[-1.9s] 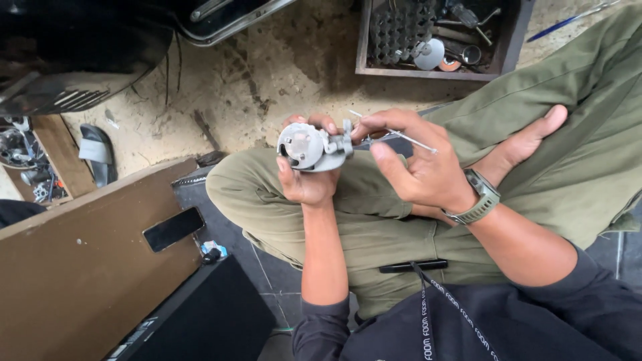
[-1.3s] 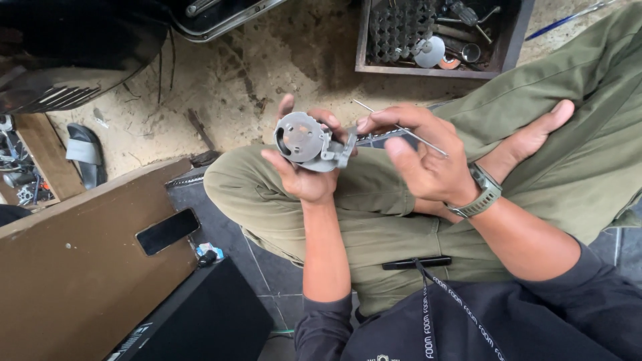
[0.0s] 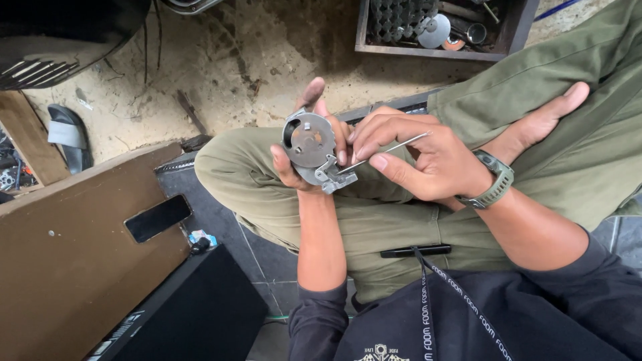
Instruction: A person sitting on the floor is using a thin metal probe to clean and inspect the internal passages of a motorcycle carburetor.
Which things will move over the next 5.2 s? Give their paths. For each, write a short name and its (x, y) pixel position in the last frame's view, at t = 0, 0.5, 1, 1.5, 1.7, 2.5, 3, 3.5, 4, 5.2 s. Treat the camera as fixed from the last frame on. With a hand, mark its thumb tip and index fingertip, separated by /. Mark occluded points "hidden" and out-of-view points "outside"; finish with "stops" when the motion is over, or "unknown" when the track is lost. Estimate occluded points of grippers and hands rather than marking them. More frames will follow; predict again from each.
grey metal carburetor part with round disc: (315, 149) (315, 152) (311, 149) (304, 143) (303, 142) (304, 142) (308, 134) (304, 132) (299, 111) (319, 108)
thin metal probe: (383, 152) (381, 156) (375, 154) (367, 150) (367, 149) (366, 153) (367, 145) (366, 139) (388, 131) (368, 124)
left hand: (265, 150)/(311, 80) (267, 150)/(316, 89) (264, 143)/(310, 87) (259, 134)/(299, 83) (257, 136)/(298, 83) (257, 133)/(299, 89) (262, 132)/(298, 92) (274, 146)/(287, 89) (262, 124)/(267, 73) (313, 119)/(288, 85)
right hand: (374, 157)/(362, 157) (369, 159)/(358, 164) (368, 158)/(355, 163) (362, 149)/(348, 155) (362, 148)/(346, 152) (361, 151)/(343, 154) (362, 145)/(347, 147) (361, 137)/(344, 138) (380, 128)/(360, 121) (360, 127)/(350, 109)

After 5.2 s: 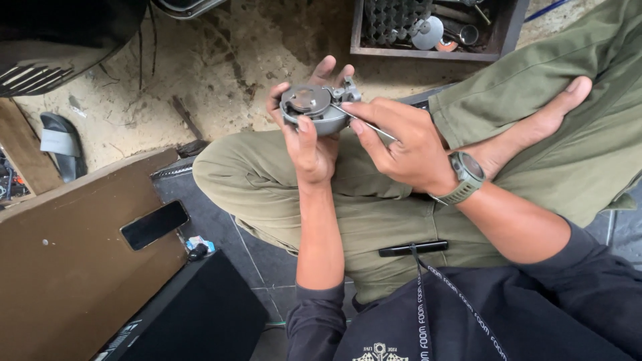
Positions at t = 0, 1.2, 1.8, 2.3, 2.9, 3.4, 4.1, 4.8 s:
grey metal carburetor part with round disc: (317, 107) (308, 109) (302, 109) (303, 116) (298, 120) (305, 120) (302, 125) (303, 131)
thin metal probe: (365, 122) (352, 143) (367, 142) (361, 149) (369, 134) (368, 140) (370, 144) (371, 152)
left hand: (311, 118)/(286, 85) (277, 128)/(272, 92) (255, 121)/(274, 86) (262, 132)/(288, 90) (255, 139)/(277, 94) (266, 139)/(282, 97) (254, 139)/(301, 100) (250, 136)/(311, 112)
right hand: (357, 126)/(348, 108) (346, 144)/(344, 138) (359, 138)/(357, 139) (355, 145)/(351, 145) (365, 132)/(360, 129) (362, 135)/(361, 139) (363, 139)/(361, 142) (363, 144)/(363, 151)

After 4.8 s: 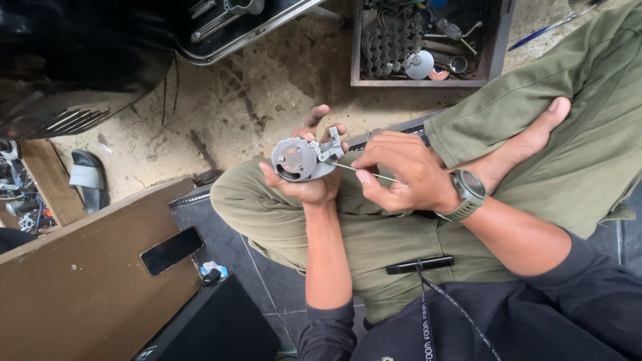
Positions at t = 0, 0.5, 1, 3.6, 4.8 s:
grey metal carburetor part with round disc: (305, 157) (325, 154) (325, 155) (34, 26) (331, 128)
thin metal probe: (365, 172) (372, 156) (368, 157) (350, 335) (428, 132)
left hand: (258, 164)/(311, 140) (295, 176)/(307, 120) (292, 176)/(308, 122) outside (282, 132)/(323, 85)
right hand: (357, 165)/(358, 172) (364, 154)/(361, 150) (364, 155)/(358, 153) outside (427, 146)/(413, 122)

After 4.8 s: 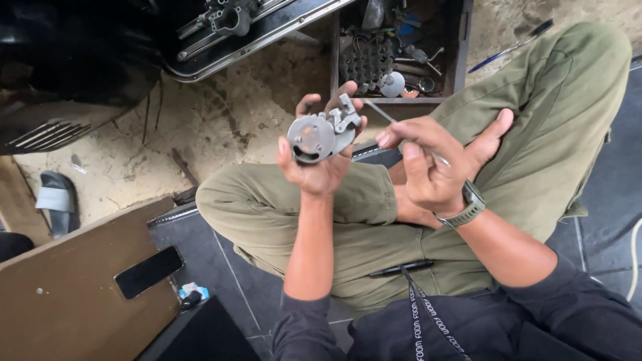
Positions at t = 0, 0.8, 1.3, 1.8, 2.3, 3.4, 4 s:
grey metal carburetor part with round disc: (321, 133) (345, 146) (343, 146) (343, 146) (346, 146) (341, 148) (348, 149)
thin metal probe: (407, 131) (403, 143) (383, 149) (376, 145) (378, 137) (393, 140) (401, 137)
left hand: (276, 137)/(314, 95) (312, 179)/(341, 98) (299, 154)/(323, 107) (305, 151)/(326, 114) (319, 138)/(328, 116) (319, 136)/(327, 117) (328, 144)/(333, 118)
right hand: (408, 142)/(394, 124) (404, 152)/(387, 138) (382, 148)/(367, 142) (373, 144)/(359, 138) (379, 135)/(365, 130) (393, 138)/(374, 133) (407, 140)/(388, 136)

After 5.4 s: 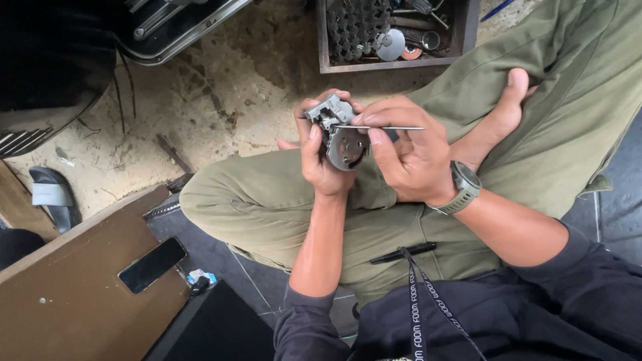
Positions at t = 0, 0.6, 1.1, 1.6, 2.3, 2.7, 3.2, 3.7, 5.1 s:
thin metal probe: (377, 127) (370, 131) (359, 137) (356, 147) (363, 144) (373, 138) (371, 127) (392, 107) (373, 131)
left hand: (312, 127)/(315, 105) (310, 127)/(312, 104) (307, 123)/(314, 103) (302, 127)/(313, 105) (301, 131)/(314, 106) (306, 129)/(314, 104) (316, 135)/(317, 106) (345, 144)/(335, 109) (316, 125)/(319, 91)
right hand: (371, 126)/(369, 120) (359, 129)/(353, 123) (351, 133)/(341, 131) (351, 146)/(339, 141) (355, 140)/(345, 140) (363, 136)/(352, 130) (367, 126)/(354, 122) (386, 108)/(374, 106) (368, 130)/(356, 130)

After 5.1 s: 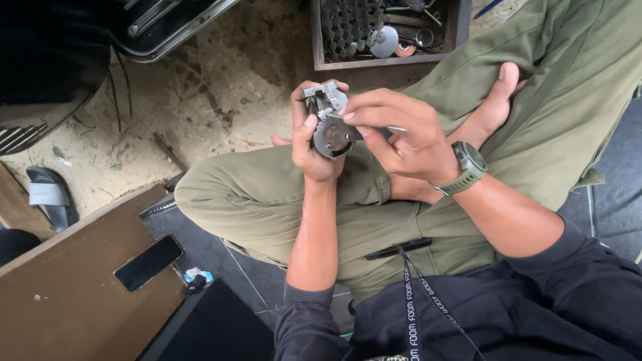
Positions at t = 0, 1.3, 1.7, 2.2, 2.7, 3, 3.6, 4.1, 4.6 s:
grey metal carburetor part with round disc: (329, 122) (334, 129) (331, 127) (334, 127) (336, 126) (336, 125) (336, 109) (329, 113) (330, 117)
thin metal probe: (367, 123) (370, 124) (367, 124) (368, 122) (369, 116) (368, 115) (338, 335) hidden hidden
left hand: (311, 119)/(314, 86) (310, 136)/(316, 92) (310, 137)/(315, 93) (309, 138)/(317, 91) (311, 135)/(321, 86) (312, 133)/(323, 86) (307, 100)/(330, 76) (300, 104)/(322, 80) (302, 107)/(322, 83)
right hand: (362, 122)/(351, 122) (360, 122)/(352, 121) (359, 123)/(351, 122) (360, 123)/(349, 119) (360, 115)/(350, 112) (356, 114)/(346, 113) (340, 341)/(340, 354) outside/(376, 352) (381, 355)/(391, 353)

